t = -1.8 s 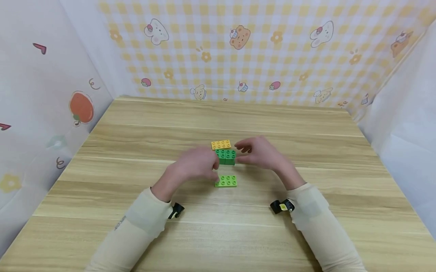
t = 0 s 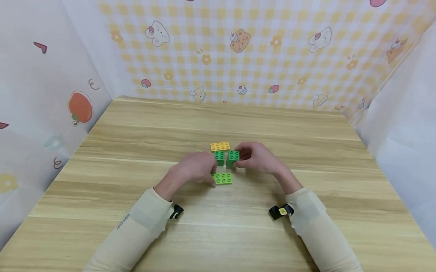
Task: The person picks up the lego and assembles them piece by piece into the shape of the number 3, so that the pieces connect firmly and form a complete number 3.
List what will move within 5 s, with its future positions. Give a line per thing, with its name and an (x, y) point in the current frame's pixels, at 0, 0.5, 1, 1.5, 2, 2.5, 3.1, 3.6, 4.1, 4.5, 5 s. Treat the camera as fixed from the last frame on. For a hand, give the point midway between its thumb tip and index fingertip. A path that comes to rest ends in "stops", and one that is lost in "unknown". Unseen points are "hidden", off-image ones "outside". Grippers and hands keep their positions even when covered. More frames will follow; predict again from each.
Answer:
dark green square lego brick: (234, 158) (235, 162) (232, 166) (230, 169) (229, 170) stops
right hand: (231, 160) (233, 164) (231, 169) (229, 173) (228, 174) stops

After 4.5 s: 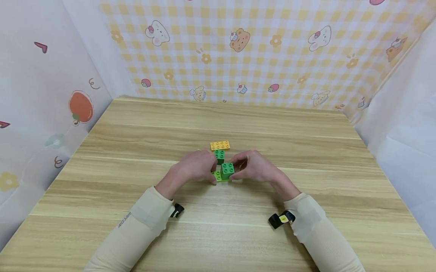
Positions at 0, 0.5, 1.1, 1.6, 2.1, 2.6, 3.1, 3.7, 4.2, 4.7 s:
left hand: (212, 182) (211, 181) (212, 181) (212, 182) (212, 182) (212, 182) (211, 180) (200, 162) (195, 163) (193, 166)

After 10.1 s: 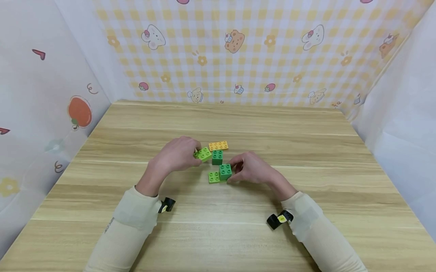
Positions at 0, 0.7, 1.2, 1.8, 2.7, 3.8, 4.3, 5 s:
light green long lego brick: (202, 156) (202, 155) (202, 154) (203, 154) (205, 156) (208, 158) stops
left hand: (198, 160) (198, 161) (197, 161) (197, 161) (201, 162) (203, 164) stops

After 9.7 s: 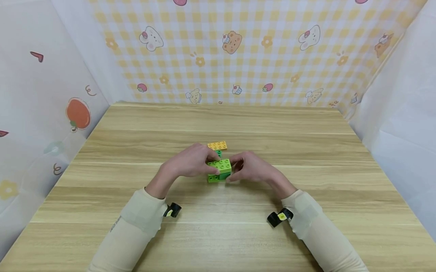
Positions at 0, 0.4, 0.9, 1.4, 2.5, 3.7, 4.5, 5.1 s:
left hand: (213, 174) (211, 172) (213, 174) (213, 173) (208, 152) (213, 156) stops

